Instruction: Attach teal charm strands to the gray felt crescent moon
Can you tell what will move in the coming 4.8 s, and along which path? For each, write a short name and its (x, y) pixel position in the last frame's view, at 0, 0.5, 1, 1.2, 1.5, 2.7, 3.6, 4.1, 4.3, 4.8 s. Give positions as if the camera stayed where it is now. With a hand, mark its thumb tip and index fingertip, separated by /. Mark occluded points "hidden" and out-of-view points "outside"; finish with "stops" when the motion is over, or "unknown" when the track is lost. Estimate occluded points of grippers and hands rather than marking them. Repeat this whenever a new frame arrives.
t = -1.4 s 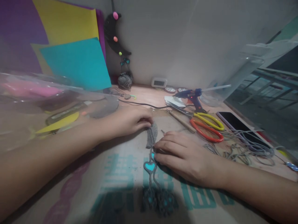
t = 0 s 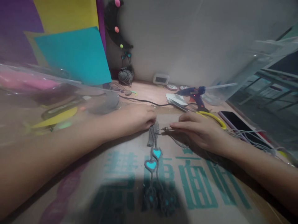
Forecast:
wooden-handled awl: (169, 129) (168, 134) (168, 134) (172, 138) (169, 131) (168, 130) (171, 109) (167, 108) (166, 108) (175, 112)
right hand: (183, 128)/(170, 127) (179, 134)/(167, 132) (181, 136)/(168, 134) (188, 143)/(173, 140) (180, 132)/(170, 129) (181, 129)/(170, 128) (168, 111)/(164, 112) (163, 113)/(159, 114) (162, 114)/(158, 115) (167, 119)/(163, 120)

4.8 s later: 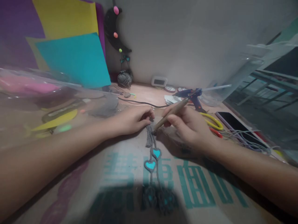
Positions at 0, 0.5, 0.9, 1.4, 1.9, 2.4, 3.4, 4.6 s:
wooden-handled awl: (172, 113) (190, 102) (194, 123) (194, 133) (189, 138) (189, 139) (186, 142) (169, 106)
left hand: (150, 121)/(151, 122) (153, 106)/(145, 118) (178, 142)/(169, 145) (167, 151)/(164, 154) (158, 152)/(160, 157) (164, 157)/(163, 155) (171, 158)/(166, 166) (88, 120)/(96, 131)
right hand: (164, 119)/(161, 120) (192, 92)/(186, 103) (199, 113)/(188, 119) (195, 128)/(187, 132) (187, 132)/(184, 139) (187, 130)/(185, 139) (191, 129)/(183, 139) (171, 106)/(168, 102)

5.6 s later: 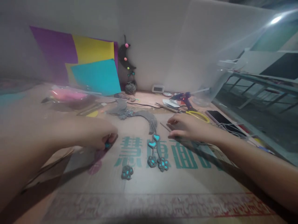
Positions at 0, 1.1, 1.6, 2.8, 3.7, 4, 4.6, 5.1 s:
gray felt crescent moon with teal charm strands: (149, 117) (149, 117) (149, 117) (147, 118) (157, 49) (153, 1) outside hidden
teal and gray heart charm: (108, 146) (123, 133) stops
length of gray yarn: (166, 128) (173, 124) (172, 128) (174, 130) stops
left hand: (99, 144)/(108, 145) (125, 124)/(121, 127) (137, 117)/(135, 117) (115, 107)/(122, 108) (124, 100)/(128, 100) (136, 91)/(145, 96) (124, 83)/(128, 98) (119, 101)/(125, 104)
right hand: (170, 131)/(169, 125) (175, 118)/(178, 119) (171, 122)/(175, 123) (145, 115)/(147, 113) (157, 39)/(161, 37) outside outside unknown

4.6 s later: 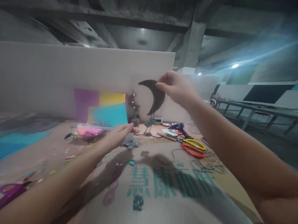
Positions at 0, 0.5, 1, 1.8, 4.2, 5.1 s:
gray felt crescent moon with teal charm strands: (158, 93) (169, 97) (190, 102) (148, 138) (151, 142) (151, 142)
length of gray yarn: (173, 156) (173, 156) (173, 156) (173, 156) (166, 156) (167, 156)
left hand: (136, 124)/(136, 132) (133, 136)/(136, 138) (142, 141)/(142, 142) (124, 143)/(127, 146) (142, 171)/(139, 173) (150, 171)/(150, 172)
right hand: (157, 86)/(158, 85) (171, 88)/(174, 89) (188, 77)/(178, 81) (146, 130)/(146, 130) (169, 155)/(170, 157) (169, 156)/(165, 155)

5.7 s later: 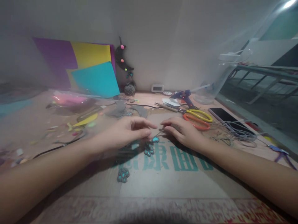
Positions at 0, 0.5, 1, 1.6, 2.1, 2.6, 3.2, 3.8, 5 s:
teal and gray heart charm: (156, 140) (156, 140) (156, 140) (156, 140) (156, 140) (156, 140) (156, 140) (156, 140) (158, 131)
length of gray yarn: (162, 131) (166, 129) (166, 131) (170, 129) (170, 133) (172, 133) (163, 132) (172, 132) (172, 136)
left hand: (152, 131)/(154, 131) (154, 131)/(151, 135) (163, 132)/(161, 126) (168, 126)/(169, 127) (171, 129)/(169, 131) (153, 113)/(147, 120) (173, 145)/(164, 138) (139, 89)/(132, 102) (157, 127)/(158, 126)
right hand: (166, 127)/(162, 126) (170, 120)/(170, 122) (169, 121)/(166, 120) (165, 122)/(163, 117) (165, 127)/(164, 118) (177, 111)/(175, 118) (167, 123)/(170, 128) (175, 115)/(174, 116) (174, 127)/(178, 127)

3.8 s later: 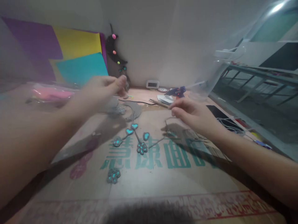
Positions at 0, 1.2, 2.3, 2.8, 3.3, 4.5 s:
teal and gray heart charm: (146, 136) (151, 128) (145, 120) (143, 115) stops
blue hot glue gun: (177, 92) (177, 92) (177, 92) (179, 87) (184, 89) (172, 114)
left hand: (131, 82)/(123, 97) (150, 125)/(152, 123) (144, 122)/(146, 123) (141, 118)/(143, 120) (143, 118)/(145, 119) (142, 118)/(142, 120)
right hand: (169, 112)/(169, 113) (168, 124)/(172, 124) (185, 97)/(187, 95) (176, 95)/(177, 98) (180, 98)/(179, 105) (168, 124)/(170, 124)

